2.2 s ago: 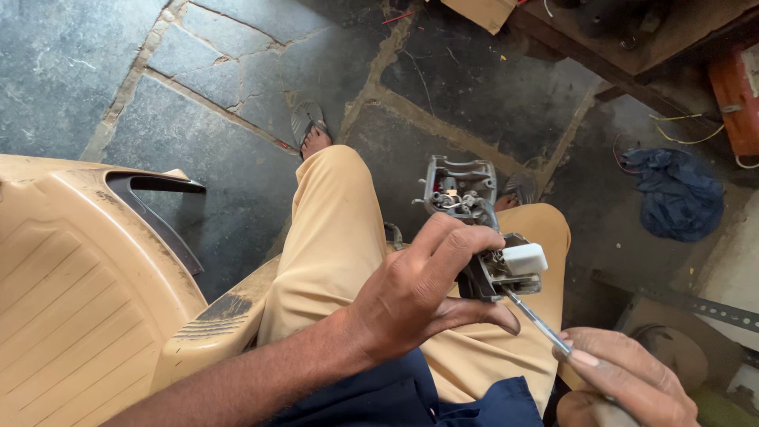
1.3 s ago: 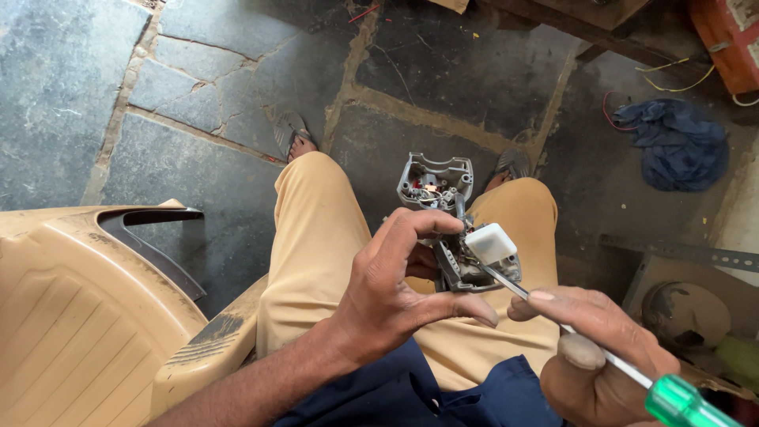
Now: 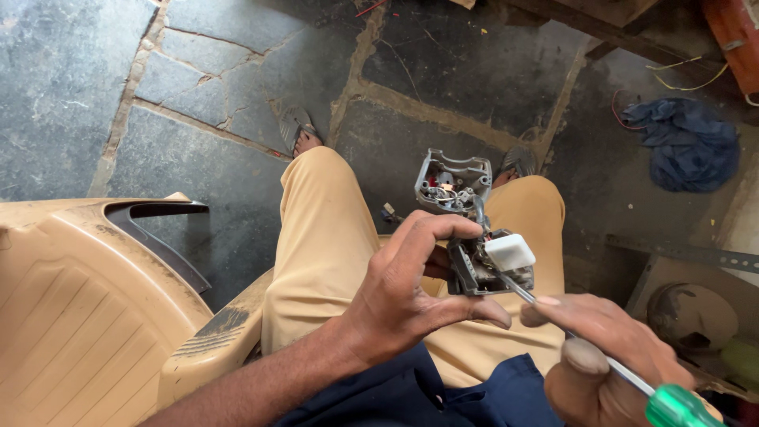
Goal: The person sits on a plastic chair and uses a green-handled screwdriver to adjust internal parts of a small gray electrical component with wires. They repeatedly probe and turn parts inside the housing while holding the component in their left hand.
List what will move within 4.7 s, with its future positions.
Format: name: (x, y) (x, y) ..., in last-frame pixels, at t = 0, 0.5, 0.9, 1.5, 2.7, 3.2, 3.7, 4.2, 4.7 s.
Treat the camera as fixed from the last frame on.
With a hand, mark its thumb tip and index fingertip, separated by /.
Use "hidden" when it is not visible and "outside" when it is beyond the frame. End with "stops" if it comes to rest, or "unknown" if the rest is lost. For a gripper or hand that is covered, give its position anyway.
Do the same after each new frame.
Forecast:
green-handled screwdriver: (629, 376) (570, 400) (618, 372) (627, 361) (657, 366) (628, 374) (663, 339) (687, 302) (658, 348)
left hand: (503, 322)/(472, 227) (499, 315)/(471, 223) (503, 316)/(476, 223) (499, 304)/(469, 220) (496, 298)/(485, 241) (494, 287)/(483, 204) (495, 286)/(505, 220) (496, 287)/(494, 192) (497, 293)/(470, 182)
right hand: (562, 323)/(550, 290) (513, 353)/(524, 307) (555, 324)/(549, 287) (571, 310)/(549, 279) (596, 315)/(570, 284) (570, 318)/(563, 289) (608, 297)/(571, 268) (649, 282)/(593, 265) (605, 304)/(574, 272)

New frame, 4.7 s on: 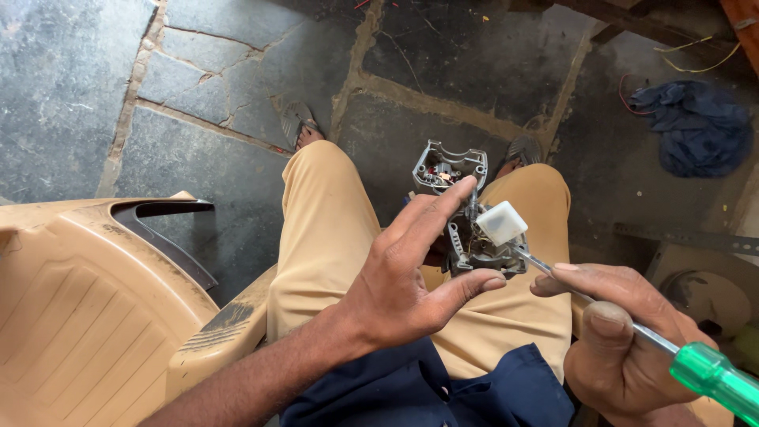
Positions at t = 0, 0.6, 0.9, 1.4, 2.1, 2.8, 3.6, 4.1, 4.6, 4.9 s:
gray switch housing with wires: (471, 212) (468, 216) (480, 224) (493, 239) (501, 258) (499, 245) (503, 257) (483, 257) (471, 249) (469, 241)
green-handled screwdriver: (659, 342) (669, 372) (657, 369) (662, 254) (581, 231) (567, 233) (560, 238) (539, 240) (529, 246) (540, 241)
left hand: (496, 286)/(468, 175) (493, 277)/(461, 185) (498, 286)/(468, 198) (474, 285)/(490, 223) (477, 291)/(512, 224) (498, 289)/(488, 242) (471, 288)/(491, 243) (455, 281)/(479, 223) (445, 278)/(480, 212) (471, 285)/(477, 219)
right hand: (604, 297)/(575, 264) (600, 323)/(579, 285) (594, 328)/(581, 287) (595, 259)/(592, 244) (546, 250)/(531, 260) (524, 246)/(516, 264) (504, 261)/(507, 271) (492, 266)/(492, 267) (484, 276)/(489, 263) (497, 263)/(501, 249)

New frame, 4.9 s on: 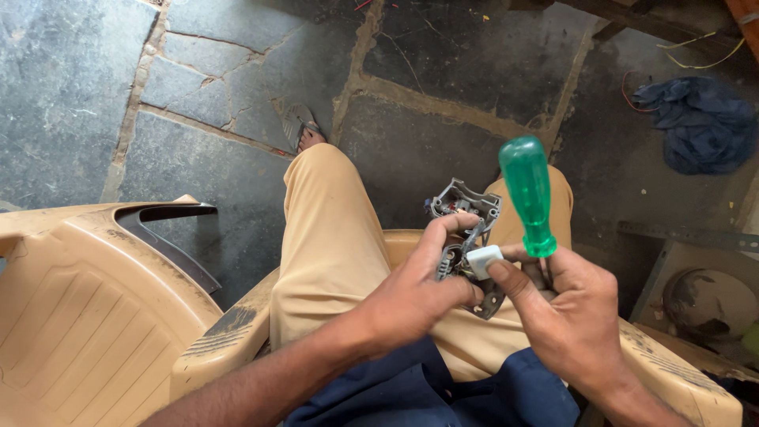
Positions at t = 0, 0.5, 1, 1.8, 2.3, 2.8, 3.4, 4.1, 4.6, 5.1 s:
gray switch housing with wires: (470, 248) (472, 249) (472, 248) (477, 233) (459, 214) (457, 214) (449, 203) (462, 217) (464, 226) (459, 221)
green-handled screwdriver: (541, 247) (556, 244) (562, 245) (701, 306) (649, 348) (587, 341) (547, 329) (557, 284) (554, 299) (512, 335)
left hand: (472, 293)/(477, 226) (459, 280)/(456, 226) (473, 308)/(466, 243) (463, 258)/(464, 215) (447, 236)/(447, 198) (447, 240)/(443, 197) (446, 226)/(442, 191) (471, 270)/(465, 218) (469, 267)/(460, 227) (456, 250)/(454, 215)
right hand: (498, 269)/(502, 255) (510, 263)/(507, 249) (513, 263)/(509, 248) (647, 265)/(629, 244) (572, 303)/(580, 278) (541, 308)/(527, 263) (512, 300)/(506, 263) (514, 281)/(515, 237) (536, 287)/(522, 245) (499, 290)/(501, 264)

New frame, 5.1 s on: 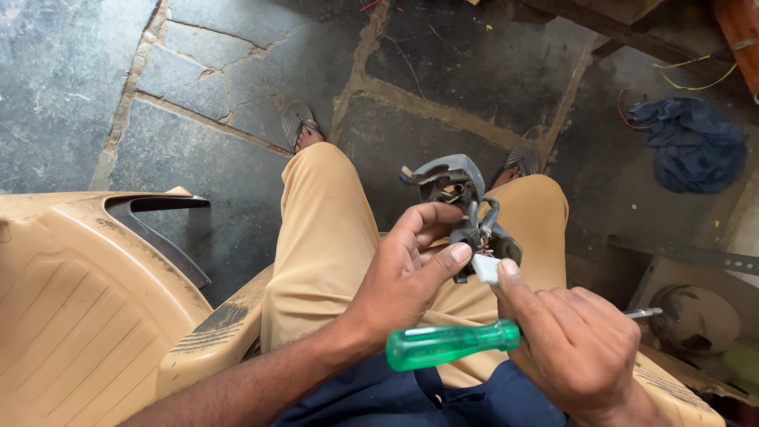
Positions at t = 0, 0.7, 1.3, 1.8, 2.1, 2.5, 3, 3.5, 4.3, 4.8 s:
gray switch housing with wires: (467, 221) (462, 229) (456, 216) (465, 224) (462, 224) (496, 259) (508, 277) (462, 235) (470, 221) (489, 228)
green-handled screwdriver: (516, 333) (569, 310) (520, 296) (510, 322) (579, 320) (577, 251) (635, 308) (641, 270) (530, 322) (504, 319)
left hand: (463, 248)/(460, 215) (475, 242)/(495, 236) (465, 266)/(479, 215) (484, 276)/(489, 223) (479, 271)/(478, 230) (488, 302)/(493, 247) (486, 294)/(499, 238) (473, 272)/(490, 228) (489, 277)/(498, 218) (496, 290)/(497, 237)
right hand: (504, 289)/(509, 263) (506, 288)/(523, 259) (506, 286)/(505, 240) (499, 284)/(496, 263) (538, 254)/(553, 221) (525, 254)/(538, 216) (542, 292)/(571, 239) (545, 275)/(580, 242) (509, 289)/(512, 260) (494, 294)/(503, 272)

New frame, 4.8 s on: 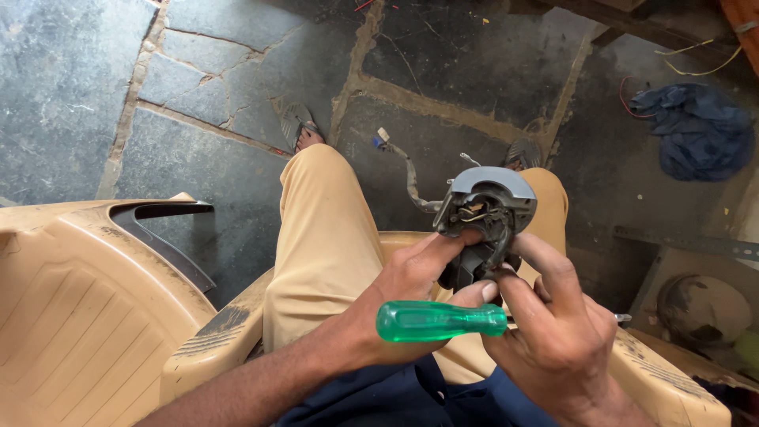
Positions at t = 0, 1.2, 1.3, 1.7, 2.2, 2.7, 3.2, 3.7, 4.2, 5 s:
gray switch housing with wires: (483, 228) (448, 234) (447, 240) (444, 241) (454, 244) (433, 240) (442, 261) (447, 259) (453, 274) (470, 299)
green-handled screwdriver: (500, 320) (507, 312) (504, 311) (494, 306) (490, 305) (507, 294) (621, 248) (635, 253) (624, 246) (621, 237)
left hand: (490, 291)/(491, 237) (462, 270)/(480, 224) (464, 269)/(479, 223) (467, 268)/(479, 225) (473, 277)/(476, 239) (459, 279)/(472, 227) (462, 288)/(481, 247) (454, 291)/(471, 255) (462, 306)/(489, 273) (474, 339)/(510, 307)
right hand: (491, 295)/(498, 272) (481, 278)/(501, 264) (482, 275)/(498, 262) (479, 273)/(494, 257) (475, 280)/(485, 262) (477, 277)/(516, 264) (607, 258)/(588, 240) (657, 251)/(621, 254) (646, 246)/(606, 248) (645, 233)/(600, 237)

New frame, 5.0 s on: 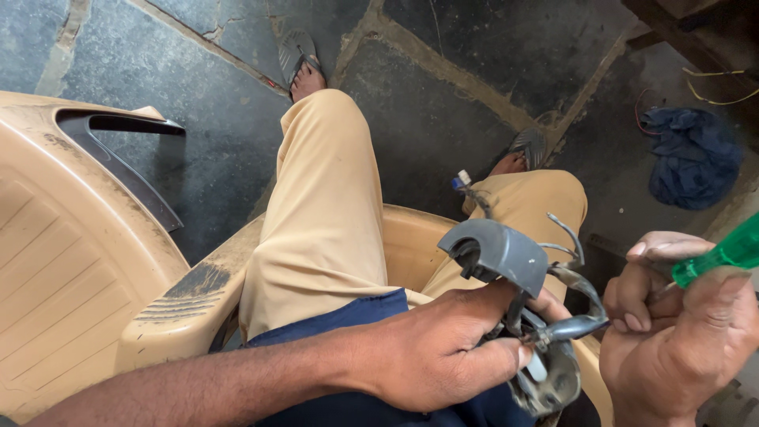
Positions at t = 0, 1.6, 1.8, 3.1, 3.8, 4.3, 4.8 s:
gray switch housing with wires: (519, 308) hidden hidden (432, 219) (491, 289) (465, 251) (467, 257)
green-handled screwdriver: (688, 273) outside hidden hidden hidden outside (591, 371)
right hand: (729, 277)/(654, 266) outside outside unknown

